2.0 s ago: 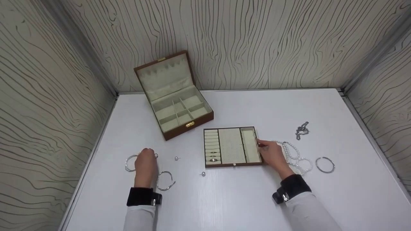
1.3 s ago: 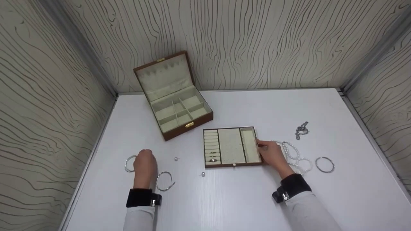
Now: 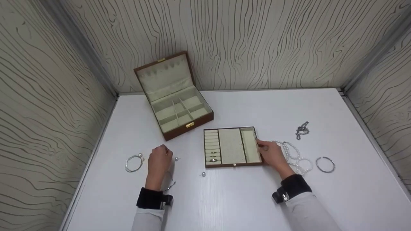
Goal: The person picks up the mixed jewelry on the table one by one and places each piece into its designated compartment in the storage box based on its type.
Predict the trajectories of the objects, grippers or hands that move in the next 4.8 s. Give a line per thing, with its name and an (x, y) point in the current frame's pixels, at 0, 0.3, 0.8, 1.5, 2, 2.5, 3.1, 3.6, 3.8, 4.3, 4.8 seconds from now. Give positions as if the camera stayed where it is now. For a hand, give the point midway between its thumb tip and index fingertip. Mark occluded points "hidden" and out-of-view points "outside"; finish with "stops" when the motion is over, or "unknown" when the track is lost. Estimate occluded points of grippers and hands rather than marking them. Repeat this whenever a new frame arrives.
small ring: hidden hidden (194, 148) hidden hidden hidden hidden hidden (212, 149) stops
left hand: (174, 159) (183, 160) (201, 154) (218, 153) (219, 153) (216, 154) (216, 154) (215, 155) (213, 154) (187, 155) (178, 161)

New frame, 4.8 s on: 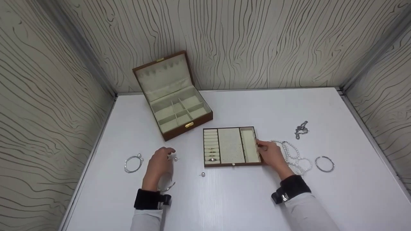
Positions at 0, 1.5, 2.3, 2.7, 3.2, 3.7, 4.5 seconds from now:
pearl stud earring: (175, 158) (176, 157) (204, 153) hidden hidden hidden (224, 158)
left hand: (178, 161) (182, 163) (210, 160) (226, 159) (230, 159) (229, 160) (230, 164)

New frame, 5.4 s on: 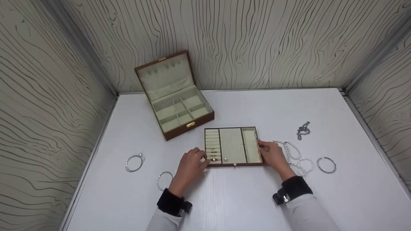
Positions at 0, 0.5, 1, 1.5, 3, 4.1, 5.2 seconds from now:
pearl stud earring: (204, 174) (204, 174) (204, 173) (205, 173) hidden hidden (231, 169)
left hand: (214, 165) (209, 176) (210, 179) (210, 178) (234, 161) (234, 164) (210, 149)

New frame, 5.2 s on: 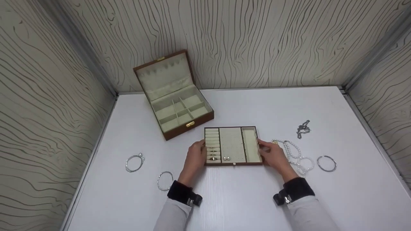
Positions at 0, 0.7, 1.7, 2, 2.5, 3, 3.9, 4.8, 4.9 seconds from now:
jewelry tray insert: (233, 146) (233, 146) (231, 157) stops
brown lidded jewelry box: (174, 98) (174, 98) (174, 98) (174, 98) (174, 98) (174, 97) (193, 99) (221, 100) (223, 101)
left hand: (210, 148) (211, 152) (209, 167) (207, 166) (168, 133) (167, 133) (183, 133) (202, 129) (203, 130)
right hand: (264, 150) (264, 150) (264, 162) stops

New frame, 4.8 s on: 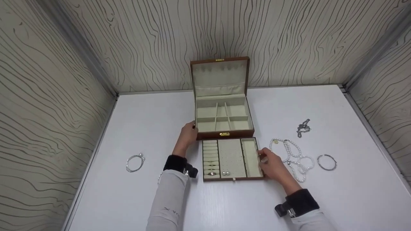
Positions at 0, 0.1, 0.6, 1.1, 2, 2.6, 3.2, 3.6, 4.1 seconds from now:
pearl necklace with gold charm: (287, 148) (287, 148) (287, 148) (287, 148) (287, 148) (284, 145) (287, 139) (298, 127) (282, 105)
right hand: (264, 164) (264, 164) (264, 164) (264, 164) (281, 163) (284, 163) (298, 137) (312, 117) (297, 91)

